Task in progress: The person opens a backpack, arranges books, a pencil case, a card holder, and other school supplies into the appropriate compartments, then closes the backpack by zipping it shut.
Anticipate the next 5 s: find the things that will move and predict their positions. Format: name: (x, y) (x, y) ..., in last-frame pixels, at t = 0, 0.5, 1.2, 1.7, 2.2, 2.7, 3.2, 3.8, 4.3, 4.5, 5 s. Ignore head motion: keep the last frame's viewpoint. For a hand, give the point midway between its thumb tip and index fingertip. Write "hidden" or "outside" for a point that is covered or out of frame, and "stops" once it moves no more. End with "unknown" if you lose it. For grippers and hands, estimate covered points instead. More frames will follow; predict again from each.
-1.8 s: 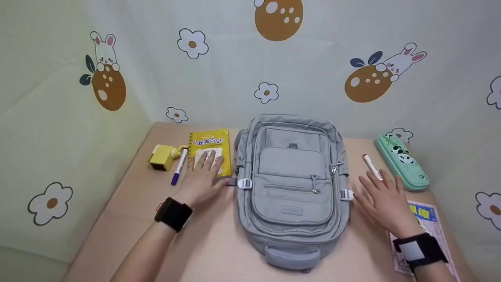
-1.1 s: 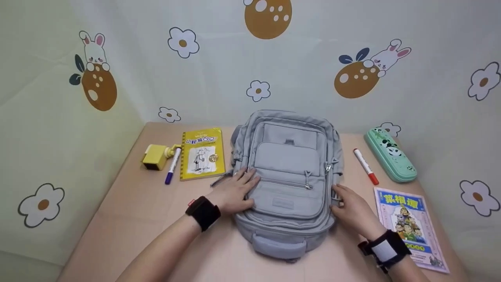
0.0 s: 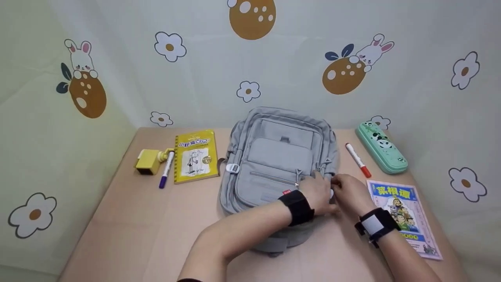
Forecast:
left hand: (327, 195) (311, 192) (309, 193) (313, 196) (299, 223) (276, 227) (276, 227) (257, 226) (245, 220) (246, 220) (258, 223)
right hand: (328, 186) (324, 185) (327, 191) (326, 212) (327, 214) (328, 217) (319, 233) (319, 234) (318, 238) (315, 239) (297, 241)

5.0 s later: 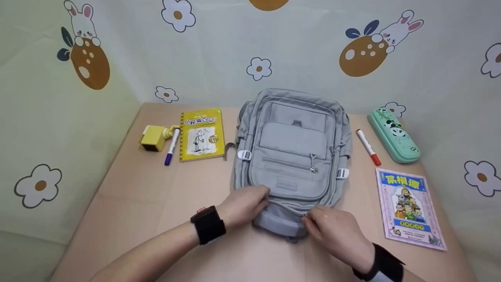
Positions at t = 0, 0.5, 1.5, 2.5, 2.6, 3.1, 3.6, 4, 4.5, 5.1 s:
left hand: (264, 206) (266, 207) (274, 208) (252, 209) (248, 208) (248, 210) (244, 206) (225, 188) stops
right hand: (304, 225) (297, 222) (323, 213) (323, 214) (323, 214) (288, 215) (281, 221) (282, 223) (271, 216) (247, 201)

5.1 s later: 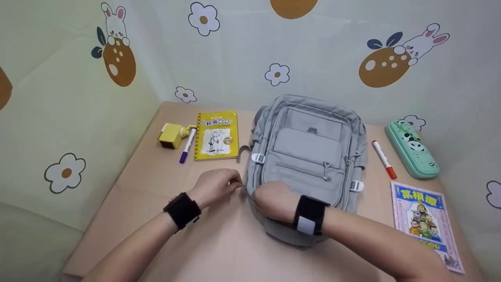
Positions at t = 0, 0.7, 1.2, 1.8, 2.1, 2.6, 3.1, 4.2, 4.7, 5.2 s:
left hand: (238, 188) (242, 160) (247, 147) (255, 163) (252, 179) (251, 176) (255, 159) (256, 137) (268, 143) (268, 141)
right hand: (258, 204) (261, 206) (261, 207) (258, 209) (260, 210) (311, 202) (336, 210) (345, 151) stops

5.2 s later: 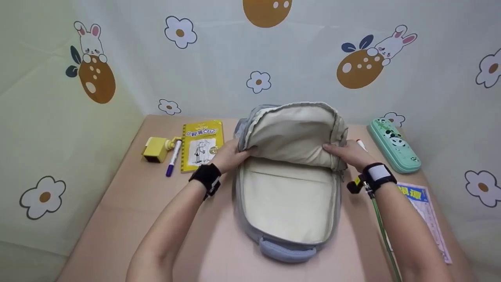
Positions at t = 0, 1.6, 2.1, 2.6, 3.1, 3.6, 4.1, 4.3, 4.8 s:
gray backpack: (290, 176) (292, 179) (291, 179) (292, 180) (292, 180) (292, 180) (292, 180) (286, 171) (291, 165)
pink illustrated book: (424, 210) (406, 220) (400, 219) (398, 219) (397, 219) (408, 210) (345, 212) (323, 211) (295, 200)
right hand: (325, 152) (407, 210) (399, 212) unknown

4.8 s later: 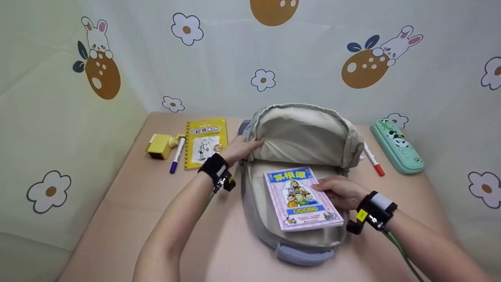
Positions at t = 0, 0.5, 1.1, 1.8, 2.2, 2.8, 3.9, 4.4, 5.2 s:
pink illustrated book: (301, 197) (299, 178) (295, 182) stops
left hand: (261, 142) (262, 143) (261, 145) (262, 145) (261, 145) (259, 146) (199, 160) (204, 161) (192, 149)
right hand: (308, 189) (308, 170) (324, 169) (342, 154) (338, 152) (334, 150) (331, 148) stops

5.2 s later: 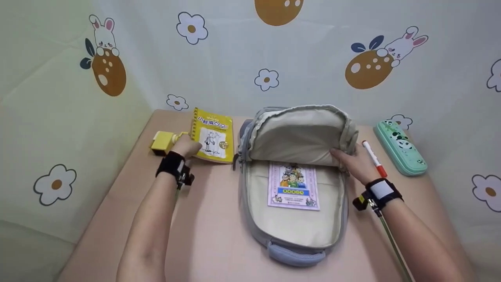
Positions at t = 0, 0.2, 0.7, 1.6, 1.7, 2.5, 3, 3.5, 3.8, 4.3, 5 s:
gray backpack: (294, 160) (295, 160) (294, 161) (287, 147) (291, 153) (294, 157) stops
yellow spiral-print book: (213, 136) (213, 132) (217, 116) (294, 199) (294, 207) (295, 179) (291, 178) stops
left hand: (195, 147) (195, 139) (194, 130) (261, 194) (265, 202) (277, 185) (276, 185) (266, 181) (244, 164) (249, 151) (243, 154)
right hand: (332, 149) (332, 150) (332, 150) (331, 149) (331, 148) (332, 147) (332, 147) (332, 147) (333, 147) (334, 149) (338, 159)

